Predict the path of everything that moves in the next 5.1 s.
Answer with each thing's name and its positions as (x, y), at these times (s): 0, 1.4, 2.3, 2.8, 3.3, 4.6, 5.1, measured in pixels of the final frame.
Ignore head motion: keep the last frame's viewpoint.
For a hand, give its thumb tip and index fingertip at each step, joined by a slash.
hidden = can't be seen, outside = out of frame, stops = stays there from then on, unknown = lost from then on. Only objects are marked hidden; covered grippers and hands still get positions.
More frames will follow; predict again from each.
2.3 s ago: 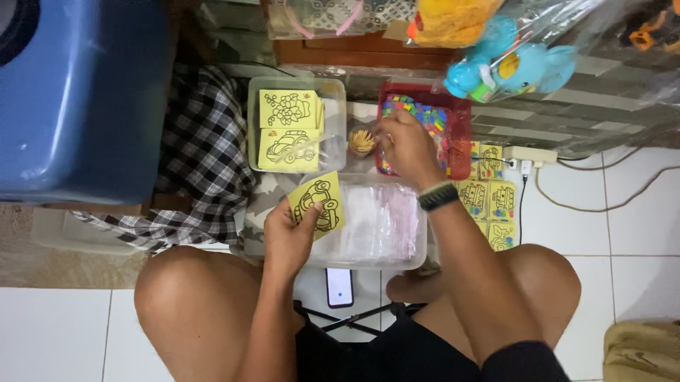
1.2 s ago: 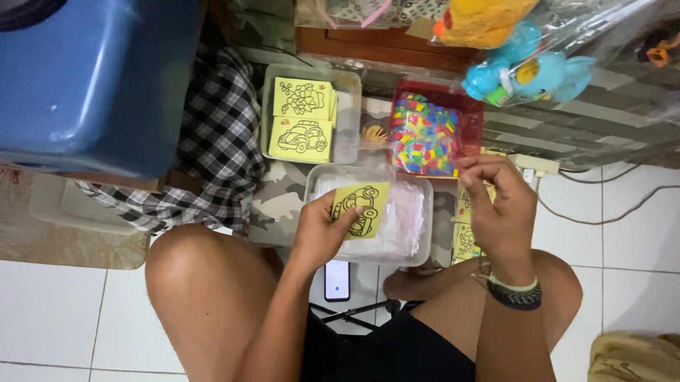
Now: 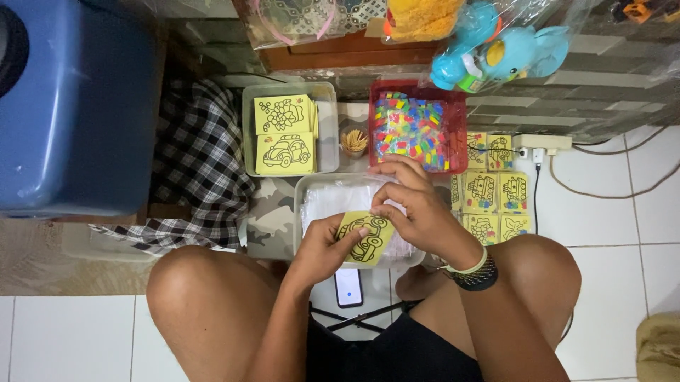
yellow car picture card: (364, 238) (353, 219) (324, 206) (332, 207) (353, 211) (361, 212) (353, 217)
clear plastic sleeve: (367, 231) (353, 212) (321, 197) (330, 198) (354, 203) (362, 202) (353, 208)
small multicolored sand packet: hidden hidden hidden (414, 150) (411, 173) (367, 220) (366, 230)
left hand: (367, 232)/(370, 230) (333, 200)/(340, 198) (311, 201)/(305, 182) (324, 202)/(321, 188) (340, 211)/(342, 194) (348, 206)/(347, 183) (342, 205)/(343, 188)
right hand: (368, 210)/(375, 208) (371, 195)/(369, 196) (416, 151)/(419, 141) (411, 149)/(409, 146) (418, 171)/(421, 162) (403, 170)/(399, 142) (381, 186)/(379, 179)

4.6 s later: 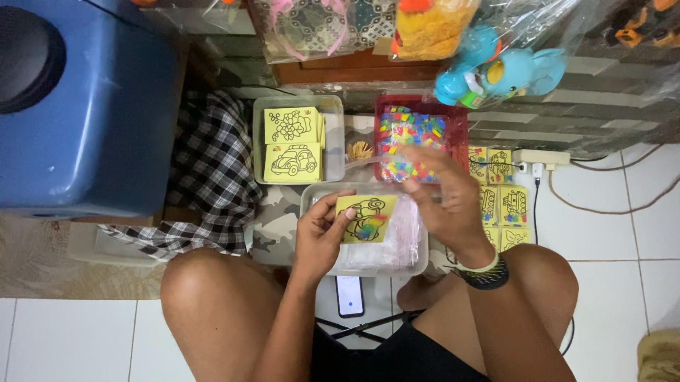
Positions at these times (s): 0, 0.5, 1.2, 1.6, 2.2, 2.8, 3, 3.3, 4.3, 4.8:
yellow car picture card: (364, 219) (357, 223) (364, 228) (367, 229) (364, 229) (377, 224) (376, 222) (373, 220) (374, 224) (371, 219)
clear plastic sleeve: (365, 209) (357, 214) (365, 220) (368, 221) (364, 224) (377, 222) (376, 220) (373, 220) (374, 224) (371, 219)
small multicolored sand packet: (371, 226) (370, 235) (372, 241) (371, 238) (374, 241) (382, 232) (380, 229) (379, 224) (385, 236) (386, 231)
left hand: (352, 213)/(352, 191) (347, 211)/(348, 195) (353, 217)/(330, 173) (352, 211)/(332, 172) (346, 206)/(348, 204) (367, 220)/(370, 203) (362, 217)/(364, 205) (359, 214)/(359, 207) (356, 215)/(354, 205) (356, 209)/(350, 199)
right hand: (407, 177)/(403, 151) (385, 193)/(382, 186) (395, 199)/(391, 201) (398, 209)/(401, 194) (388, 217)/(385, 203) (400, 211)/(399, 198) (396, 210)/(394, 203) (398, 206)/(397, 206) (400, 209)/(404, 188) (395, 209)/(397, 198)

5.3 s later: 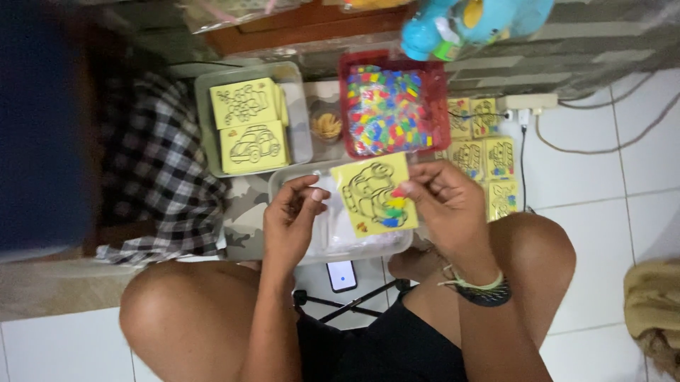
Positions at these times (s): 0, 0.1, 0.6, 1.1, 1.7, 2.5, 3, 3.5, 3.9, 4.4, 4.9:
yellow car picture card: (375, 195) (417, 181) (587, 191) (497, 202) (469, 238) hidden hidden hidden hidden hidden hidden
clear plastic sleeve: (375, 195) (417, 181) (587, 191) (497, 202) (469, 238) hidden hidden hidden hidden hidden hidden
small multicolored sand packet: (393, 209) (435, 199) (586, 206) (502, 213) hidden hidden hidden hidden hidden hidden hidden
clear plastic sleeve: hidden hidden hidden hidden hidden hidden (335, 192) (339, 192) (351, 190) (342, 196) (343, 198)
left hand: (320, 191)/(318, 178) (329, 198)/(317, 184) (332, 225)/(330, 195) (331, 225)/(322, 191) (333, 222)/(327, 195) (320, 207)/(317, 206) (306, 210)/(303, 198) (330, 224)/(316, 194) (342, 203)/(346, 197) (342, 206)/(340, 199) (334, 208)/(332, 201)
right hand: (402, 185)/(406, 174) (455, 173)/(461, 160) (608, 196)/(621, 197) (510, 200)/(512, 198) (486, 235)/(480, 231) (535, 215)/(546, 217) (389, 213)/(398, 156) (360, 180)/(366, 150) (359, 195)/(376, 147) (347, 216)/(345, 184) (355, 186)/(365, 178)

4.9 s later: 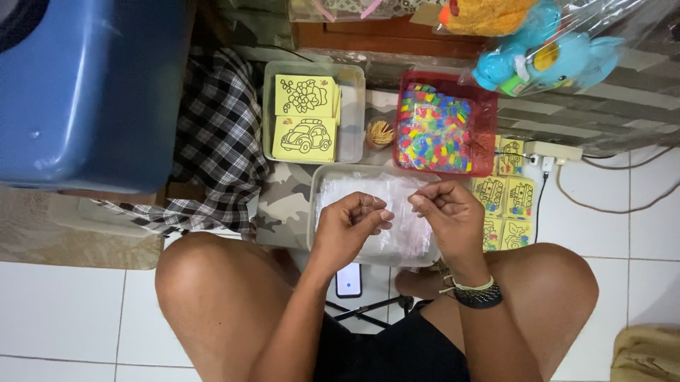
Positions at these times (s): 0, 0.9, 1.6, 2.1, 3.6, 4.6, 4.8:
yellow car picture card: (304, 139) (304, 139) (311, 131) (442, 146) (400, 201) (443, 187) (443, 189)
clear plastic sleeve: (399, 207) (266, 176) (261, 176) (327, 184) (401, 217) (395, 219) (406, 219)
left hand: (391, 214)/(387, 207) (269, 185)/(269, 176) (263, 191)/(265, 182) (328, 192)/(327, 188) (400, 228)/(399, 212) (387, 223)/(386, 212) (397, 221)/(402, 209)
right hand: (414, 198)/(423, 192) (329, 145)/(331, 130) (327, 135)/(339, 124) (475, 156)/(487, 144) (408, 200)/(409, 200) (475, 178)/(479, 166) (471, 178)/(471, 162)

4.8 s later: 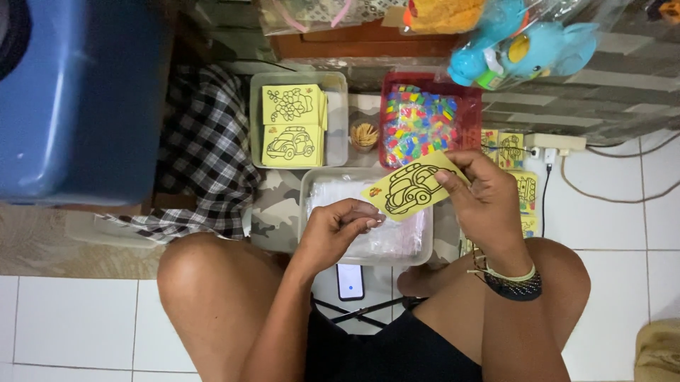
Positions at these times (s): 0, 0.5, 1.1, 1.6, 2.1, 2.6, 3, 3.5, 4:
yellow car picture card: (414, 186) (468, 190) (416, 205) (419, 205) (393, 223) (380, 239) (381, 230) (353, 203) (330, 200)
clear plastic sleeve: (385, 218) (400, 216) (393, 213) (398, 214) (383, 219) (373, 229) (374, 219) (346, 193) (337, 192)
left hand: (376, 220)/(381, 209) (385, 222)/(392, 212) (383, 225)/(385, 218) (391, 224)/(391, 225) (385, 215)/(383, 213) (371, 210)/(371, 197) (375, 223)/(376, 209) (349, 196)/(343, 192) (344, 194)/(337, 191)
right hand: (442, 174)/(441, 158) (462, 171)/(456, 155) (428, 176)/(413, 163) (422, 179)/(427, 169) (397, 197)/(395, 194) (384, 215)/(377, 207) (391, 207)/(386, 201) (431, 151)/(429, 143) (433, 155)/(429, 153)

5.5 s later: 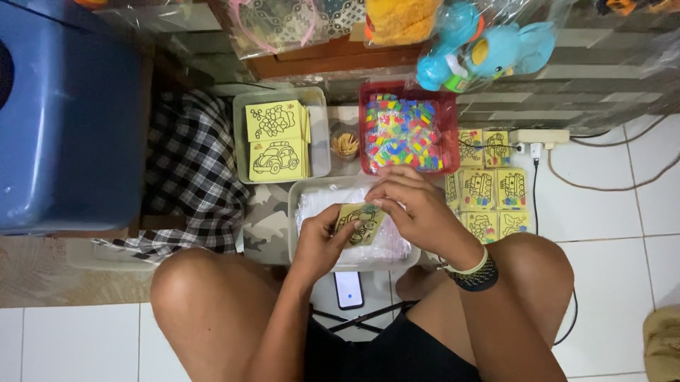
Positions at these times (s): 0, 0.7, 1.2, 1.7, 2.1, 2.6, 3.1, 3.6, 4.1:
yellow car picture card: (359, 224) (352, 222) (344, 216) (347, 219) (292, 193) (294, 198) (294, 199) (295, 200) (302, 204)
clear plastic sleeve: (361, 218) (353, 213) (345, 208) (348, 210) (285, 185) (289, 190) (289, 191) (289, 192) (297, 195)
small multicolored sand packet: (372, 207) (350, 213) (343, 210) (344, 213) (287, 190) (290, 194) (291, 195) (291, 198) (299, 197)
small cup of wooden sticks: (345, 145) (345, 145) (345, 145) (345, 145) (345, 145) (345, 145) (345, 145) (341, 157) (331, 159)
left hand: (358, 224)/(360, 212) (352, 216)/(351, 206) (349, 212)/(346, 203) (350, 214)/(350, 202) (284, 187)/(277, 181) (288, 192)/(282, 187) (290, 194)/(284, 186) (290, 196)/(285, 192) (301, 196)/(296, 189)
right hand: (373, 199)/(369, 203) (354, 200)/(348, 200) (361, 195)/(356, 185) (364, 184)/(362, 192) (378, 169)/(371, 160) (339, 154)/(340, 149) (344, 160)/(346, 161) (346, 168)/(342, 170) (374, 147)/(380, 136)

